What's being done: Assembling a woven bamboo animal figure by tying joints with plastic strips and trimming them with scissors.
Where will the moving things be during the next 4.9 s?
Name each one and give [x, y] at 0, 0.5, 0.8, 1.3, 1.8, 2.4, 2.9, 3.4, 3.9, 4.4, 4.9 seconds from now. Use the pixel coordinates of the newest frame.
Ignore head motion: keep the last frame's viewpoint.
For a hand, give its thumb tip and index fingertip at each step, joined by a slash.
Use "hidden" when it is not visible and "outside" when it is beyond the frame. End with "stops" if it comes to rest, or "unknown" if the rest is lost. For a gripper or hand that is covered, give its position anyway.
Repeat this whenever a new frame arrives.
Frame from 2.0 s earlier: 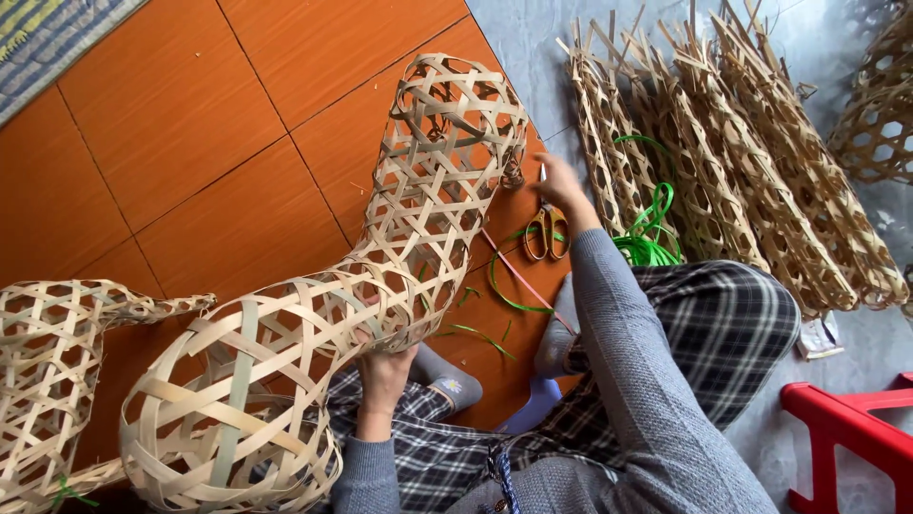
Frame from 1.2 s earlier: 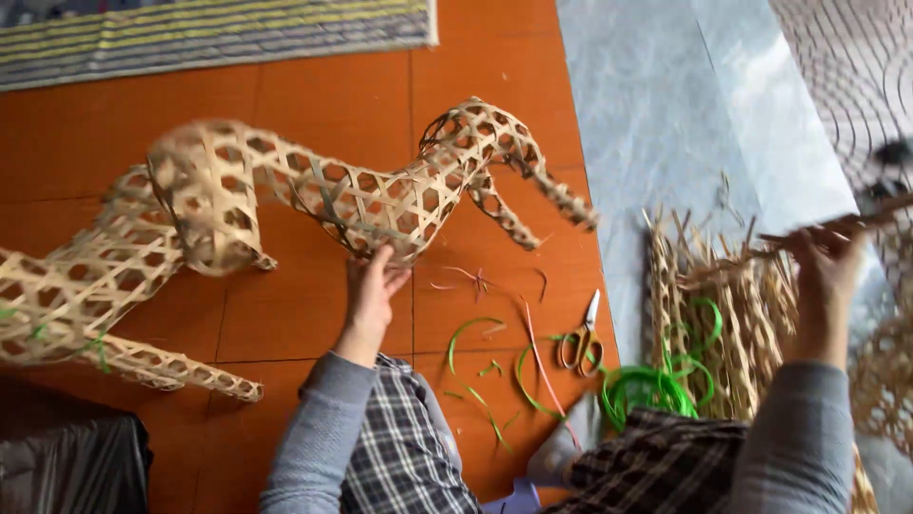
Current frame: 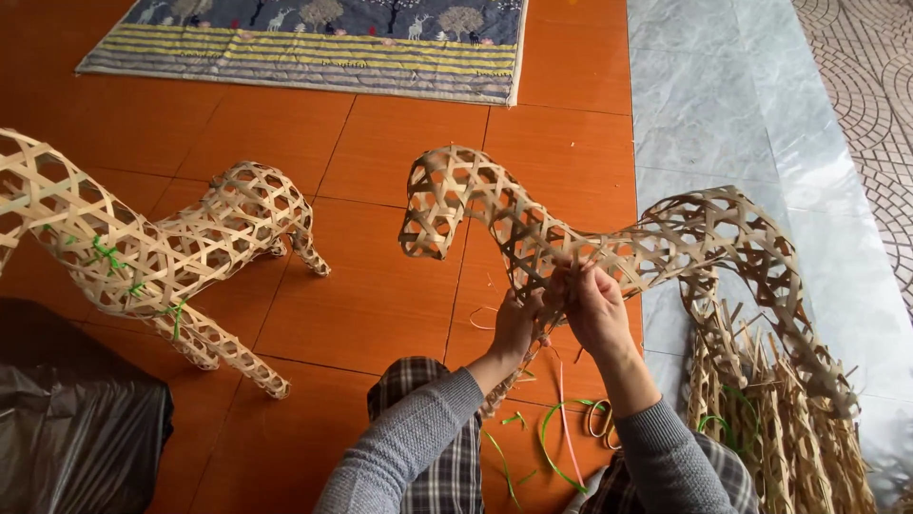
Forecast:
woven bamboo animal figure: [592, 257] [513, 205] [525, 204] [588, 237] [576, 222] [538, 204] [538, 200] [534, 254] [510, 251] [518, 222] [510, 225]
narrow woven bamboo leg tube: [531, 343] [563, 298] [566, 295] [609, 386] [593, 384] [575, 330] [558, 364] [553, 345] [553, 332] [556, 309] [556, 326]
left hand: [546, 291]/[535, 293] [511, 266]/[482, 233] [518, 282]/[494, 243] [535, 290]/[524, 248] [544, 290]/[518, 255] [533, 286]/[499, 252] [533, 290]/[500, 258] [531, 289]/[529, 259] [526, 275]/[505, 259] [505, 283]/[487, 257] [503, 298]/[492, 278]
right hand: [586, 269]/[555, 265] [556, 294]/[552, 301] [558, 292]/[563, 299] [578, 310]/[575, 302] [576, 300]/[582, 293] [565, 318]/[568, 306] [554, 304]/[566, 288] [564, 302]/[559, 300] [552, 298]/[549, 284] [550, 299]/[539, 303] [546, 306]/[539, 318]

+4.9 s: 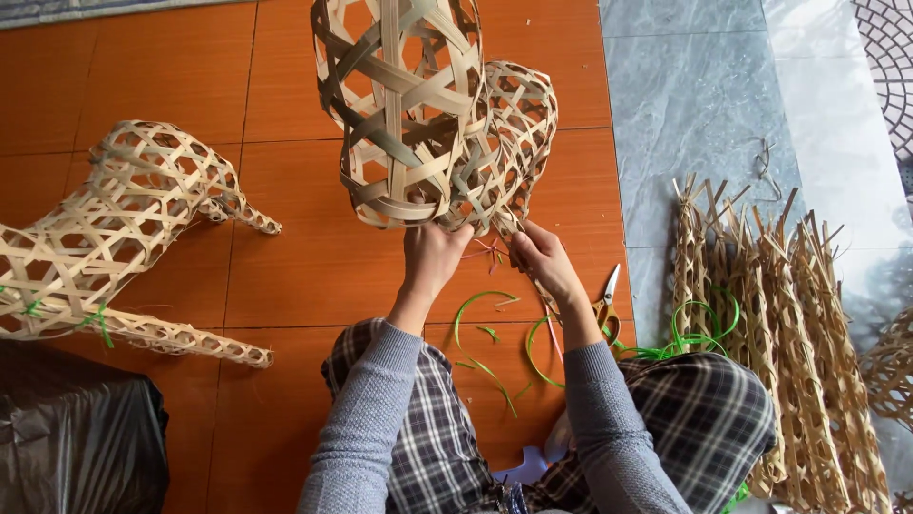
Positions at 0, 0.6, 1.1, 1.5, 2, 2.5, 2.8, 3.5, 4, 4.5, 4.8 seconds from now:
woven bamboo animal figure: [456, 143] [448, 155] [454, 150] [479, 161] [467, 199] [450, 191] [443, 198] [472, 230] [471, 242] stops
narrow woven bamboo leg tube: [525, 254] [523, 295] [513, 250] [519, 281] [530, 268] [521, 283] [523, 275] [480, 292] [481, 304] [512, 364] [507, 357]
short green plastic strip: [468, 301] [468, 301] [468, 301] [468, 301] [468, 301] [468, 301] [468, 301] [468, 301] [468, 301] [468, 301] [519, 345]
left hand: [464, 232]/[448, 209] [458, 238]/[446, 214] [460, 245]/[446, 217] [494, 238]/[472, 204] [502, 242]/[468, 208] [482, 243]/[455, 210] [484, 241]/[442, 204] [439, 271]/[419, 269] [457, 280]/[462, 283] [470, 278]/[462, 289] [469, 279]/[461, 292]
right hand: [513, 232]/[508, 245] [505, 239]/[500, 264] [476, 260]/[498, 245] [495, 262]/[502, 240] [493, 253]/[503, 241] [490, 255]/[501, 241] [485, 249]/[500, 238] [467, 309]/[485, 292] [469, 302]/[484, 306] [506, 339]/[502, 346] [512, 331]/[504, 331]

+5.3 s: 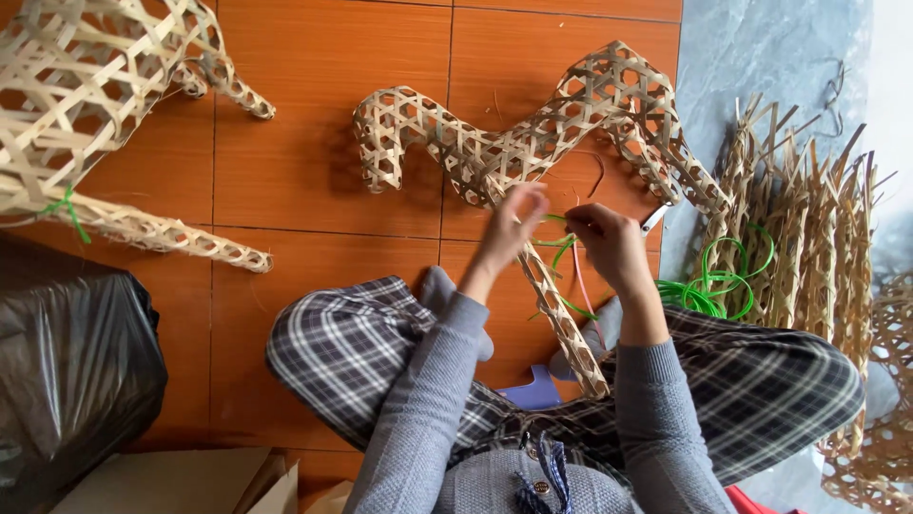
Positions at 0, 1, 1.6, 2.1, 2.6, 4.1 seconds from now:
short green plastic strip: [556, 217] [553, 251] [527, 456] [465, 445] [548, 253] [508, 192]
left hand: [542, 205]/[540, 195] [550, 250]/[549, 257] [549, 246]/[538, 267] [542, 243]/[537, 261] [552, 266]/[552, 243] [474, 220]/[477, 215]
right hand: [571, 224]/[568, 214] [562, 260]/[563, 249] outside/[719, 511] outside [560, 255]/[556, 248] [521, 193]/[523, 190]

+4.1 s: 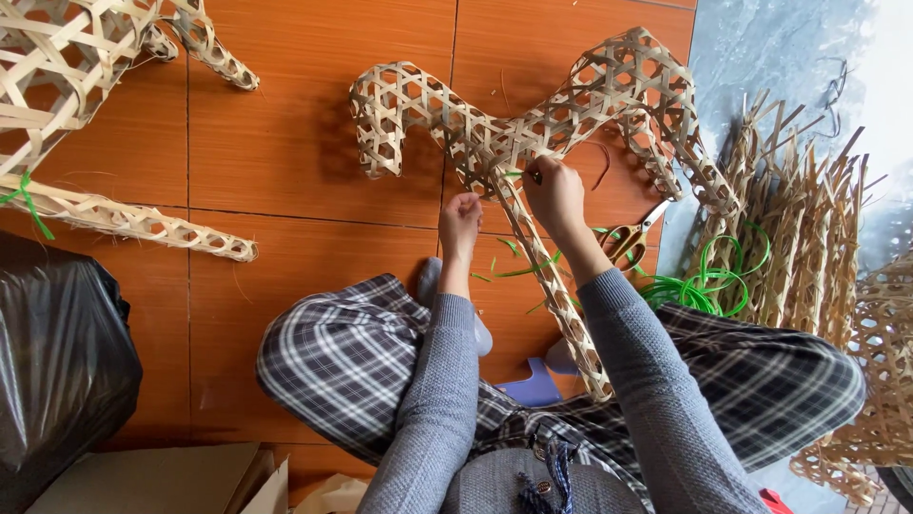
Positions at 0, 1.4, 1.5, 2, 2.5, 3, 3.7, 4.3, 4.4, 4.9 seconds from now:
short green plastic strip: [514, 176] [504, 171] [504, 167] [494, 180] [490, 185] [478, 187] [495, 172] [518, 147] [521, 175] [522, 193]
left hand: [476, 204]/[478, 199] [485, 198]/[484, 182] [486, 194]/[485, 177] [485, 194]/[485, 180] [480, 194]/[482, 192] [462, 192]/[471, 193] [505, 182]/[506, 179] [502, 193]/[498, 188] [497, 190]/[496, 182] [496, 192]/[494, 199]
right hand: [526, 177]/[528, 174] [515, 169]/[515, 164] [513, 169]/[518, 164] [506, 171]/[505, 174] [508, 172]/[511, 178] [513, 174]/[513, 170] [503, 169]/[498, 168] [506, 186]/[506, 182] [503, 179]/[505, 177] [523, 182]/[507, 179]

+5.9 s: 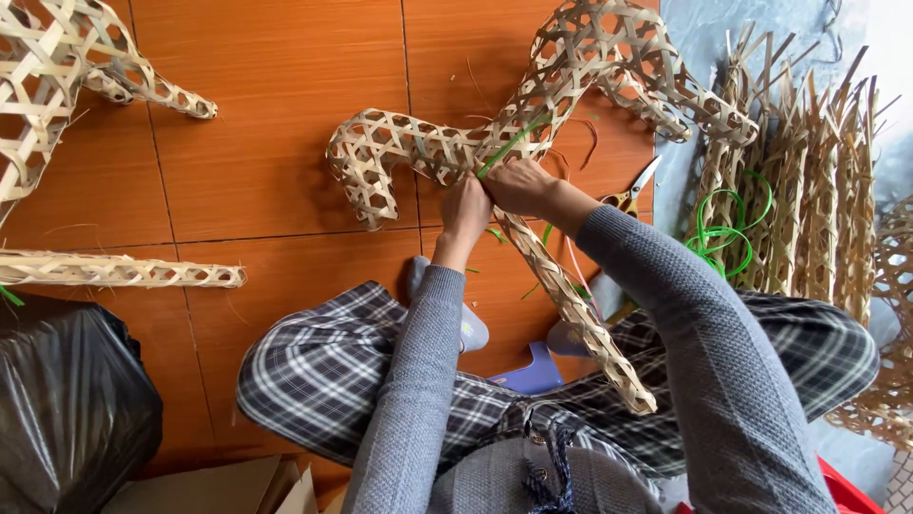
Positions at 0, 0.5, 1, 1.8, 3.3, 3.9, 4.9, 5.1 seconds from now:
brown-handled scissors: [628, 197] [628, 197] [628, 197] [628, 197] [620, 289] [576, 283] [533, 195] [523, 203]
short green plastic strip: [502, 153] [486, 140] [470, 151] [460, 160] [498, 150] [498, 150] [504, 118] [525, 125]
left hand: [487, 196]/[481, 189] [498, 189]/[494, 177] [486, 177]/[489, 172] [491, 193]/[490, 190] [578, 260]/[572, 260] [580, 252]/[575, 252] [505, 153]/[501, 155] [513, 153]/[511, 163]
right hand: [497, 185]/[497, 184] [496, 187]/[498, 185] [495, 184]/[492, 182] [487, 185]/[482, 182] [621, 312]/[627, 289] [560, 302]/[571, 284] [519, 216]/[532, 197] [498, 212]/[510, 200]

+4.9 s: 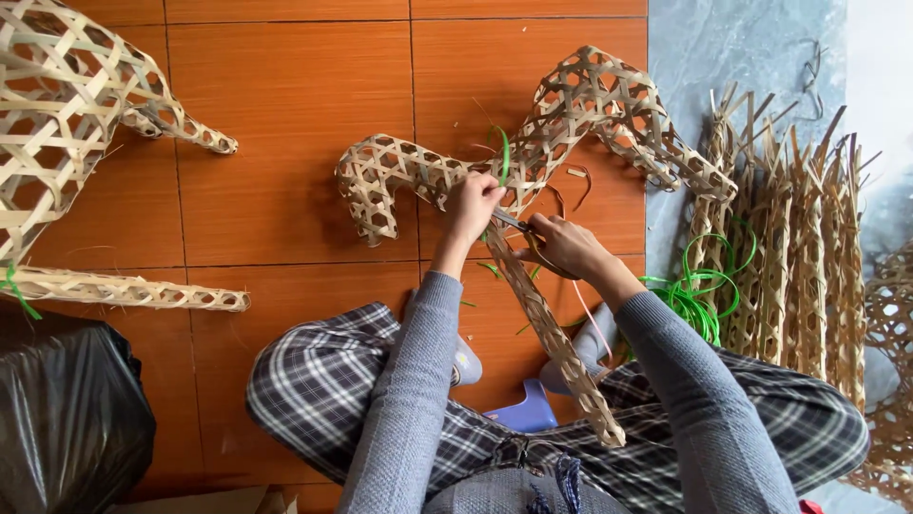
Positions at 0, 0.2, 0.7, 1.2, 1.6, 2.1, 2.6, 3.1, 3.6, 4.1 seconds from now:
brown-handled scissors: [531, 231] [521, 239] [574, 246] [533, 187] [533, 193] [588, 179] [587, 166] [578, 163] [573, 169] [601, 219]
short green plastic strip: [505, 160] [523, 167] [489, 150] [430, 173] [442, 175] [447, 174] [458, 176] stops
left hand: [506, 191]/[503, 193] [512, 192]/[511, 201] [479, 174]/[485, 180] [431, 192]/[436, 192] [439, 194]/[440, 186] [443, 194]/[446, 191] [447, 200]/[449, 203] [441, 203]/[441, 206] [442, 203]/[440, 207] [447, 196]/[448, 198]
right hand: [517, 251]/[530, 234] [497, 246]/[509, 236] [553, 254]/[573, 246] [544, 209]/[546, 177] [541, 207]/[542, 186] [594, 195]/[600, 168] [588, 181]/[595, 153] [582, 169]/[582, 149] [575, 175]/[581, 162] [594, 226]/[604, 220]

